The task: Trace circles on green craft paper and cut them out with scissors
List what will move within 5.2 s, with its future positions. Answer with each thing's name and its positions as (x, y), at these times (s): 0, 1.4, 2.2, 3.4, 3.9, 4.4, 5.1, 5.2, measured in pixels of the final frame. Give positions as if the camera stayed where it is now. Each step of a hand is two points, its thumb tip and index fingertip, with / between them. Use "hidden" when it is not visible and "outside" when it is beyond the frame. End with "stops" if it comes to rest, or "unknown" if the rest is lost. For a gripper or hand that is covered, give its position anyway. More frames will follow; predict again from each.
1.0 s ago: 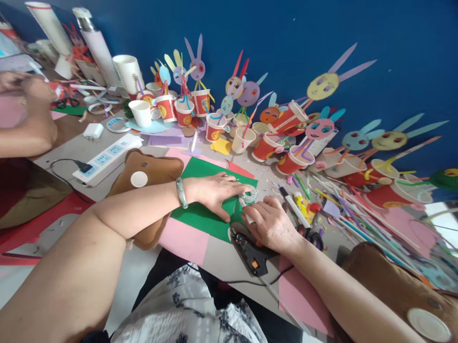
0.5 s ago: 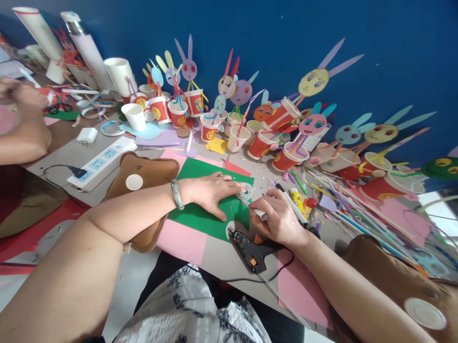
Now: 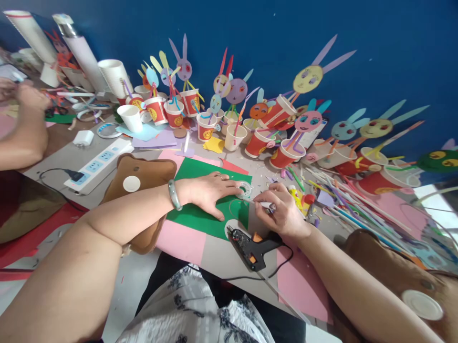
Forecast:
white marker pen: (262, 206) (286, 182) (238, 165) (241, 165) (253, 167) (266, 172) (273, 189) (273, 190)
right hand: (256, 201)/(254, 203) (283, 175)/(284, 180) (232, 159)/(243, 166) (236, 159)/(243, 165) (250, 161)/(255, 172) (261, 168)/(263, 180) (266, 185)/(269, 189) (266, 187)/(270, 191)

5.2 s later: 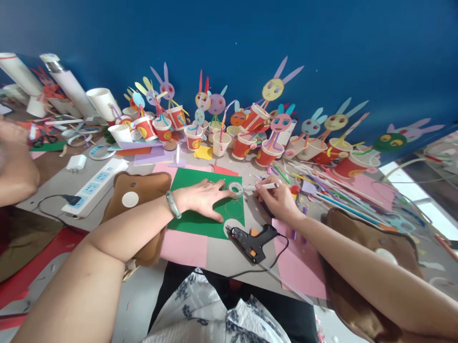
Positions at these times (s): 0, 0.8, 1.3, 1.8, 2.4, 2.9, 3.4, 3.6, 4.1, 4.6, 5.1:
white marker pen: (262, 187) (267, 180) (269, 168) (298, 162) (272, 169) (257, 178) (293, 164) (298, 164) (268, 170) (256, 177) (270, 166)
small clear tape roll: (235, 190) (235, 190) (248, 181) (269, 170) (250, 185) (243, 196) (261, 176) (269, 171) (248, 187) (240, 196) (211, 168)
left hand: (224, 222)/(236, 195) (223, 222)/(235, 197) (226, 212)/(234, 182) (221, 195)/(221, 187) (218, 192)/(215, 189) (218, 190)/(213, 189) (215, 185)/(212, 187) (214, 182)/(212, 187) (215, 184)/(213, 188) (232, 214)/(244, 184) (211, 176)/(215, 162)
right hand: (255, 185)/(259, 188) (262, 174)/(260, 174) (246, 185)/(256, 177) (264, 177)/(283, 170) (247, 192)/(259, 182) (241, 208)/(248, 194) (256, 186)/(270, 178) (265, 178)/(281, 172) (247, 196)/(254, 185) (240, 210)/(245, 197) (264, 189)/(261, 182)

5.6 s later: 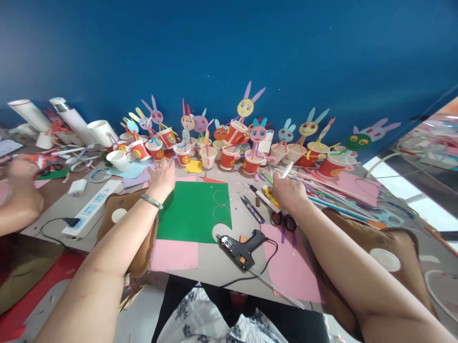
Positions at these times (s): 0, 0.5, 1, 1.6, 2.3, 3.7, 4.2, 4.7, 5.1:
white marker pen: (286, 171) (283, 171) (270, 168) (248, 175) (240, 183) (249, 175) (250, 177) (254, 180) (257, 182)
small clear tape roll: (181, 177) (165, 173) stops
green craft paper sheet: (194, 212) (194, 212) (197, 219) (199, 222) (197, 219) (201, 222) stops
small red bottle cap: hidden hidden hidden (238, 189) (227, 196) stops
left hand: (167, 174)/(173, 163) (211, 200)/(211, 188) (212, 208)/(213, 193) (218, 203)/(218, 193) (217, 198)/(223, 200) (228, 202)/(231, 197) stops
right hand: (273, 186)/(276, 181) (274, 186)/(273, 180) (266, 186)/(260, 179) (240, 193)/(239, 191) (231, 200)/(233, 197) (241, 191)/(237, 188) (243, 187)/(238, 182) (249, 178)/(245, 167) (250, 178)/(245, 179)

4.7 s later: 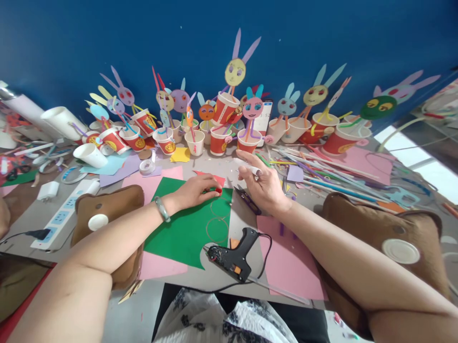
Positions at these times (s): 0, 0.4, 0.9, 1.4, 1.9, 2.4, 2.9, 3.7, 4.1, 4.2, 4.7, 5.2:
white marker pen: (247, 168) (250, 170) (241, 173) (245, 170) (253, 168) (251, 175) (247, 190) (244, 194) stops
small red bottle cap: (218, 191) (219, 190) (226, 192) (229, 193) stops
left hand: (221, 194)/(220, 192) (221, 193)/(221, 192) (227, 196)/(230, 193) (231, 196)/(232, 193) stops
right hand: (240, 166)/(236, 153) (241, 166)/(236, 167) (236, 171)/(229, 167) (240, 171)/(234, 168) (249, 167)/(253, 176) (247, 182)/(246, 181) (245, 196)/(244, 196) (244, 199)/(240, 200) (243, 198)/(238, 200) (244, 198)/(238, 201) (244, 200)/(239, 205) (247, 200)/(244, 205)

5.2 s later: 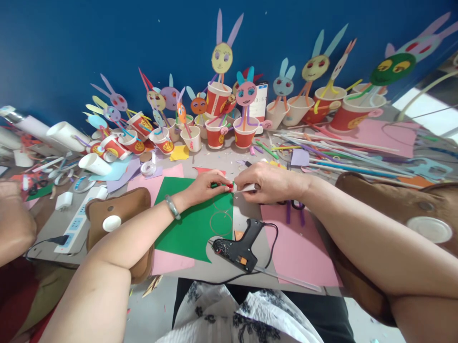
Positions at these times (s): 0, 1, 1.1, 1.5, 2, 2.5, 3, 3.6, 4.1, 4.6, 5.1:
white marker pen: (245, 188) (248, 174) (248, 174) (247, 176) (248, 178) (254, 161) (237, 165) (235, 169) stops
left hand: (232, 189)/(232, 188) (231, 188)/(234, 186) (230, 188)/(233, 186) (230, 188)/(233, 186) (230, 188)/(233, 186) (230, 188)/(233, 186) (230, 188)/(232, 187) (229, 188)/(231, 188) (229, 189)/(231, 186) (223, 185)/(227, 185) (220, 189)/(227, 191)
right hand: (247, 191)/(244, 196) (249, 178)/(246, 180) (249, 179)/(246, 180) (248, 180)/(244, 181) (248, 184)/(247, 184) (249, 167)/(248, 165) (236, 182)/(232, 180) (235, 187)/(230, 185) stops

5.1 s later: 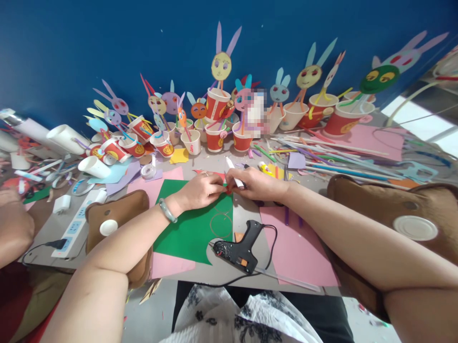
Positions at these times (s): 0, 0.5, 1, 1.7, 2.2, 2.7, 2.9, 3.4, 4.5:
white marker pen: (234, 172) (234, 172) (234, 172) (238, 168) (239, 160) (229, 167) (229, 167) (228, 168) (240, 187)
right hand: (235, 189)/(228, 186) (237, 189)/(229, 186) (237, 189)/(229, 186) (232, 175)/(224, 171) (228, 165)/(231, 167) (222, 166)/(233, 175) (221, 169)/(233, 177) (221, 170)/(233, 177) (230, 195)/(231, 197)

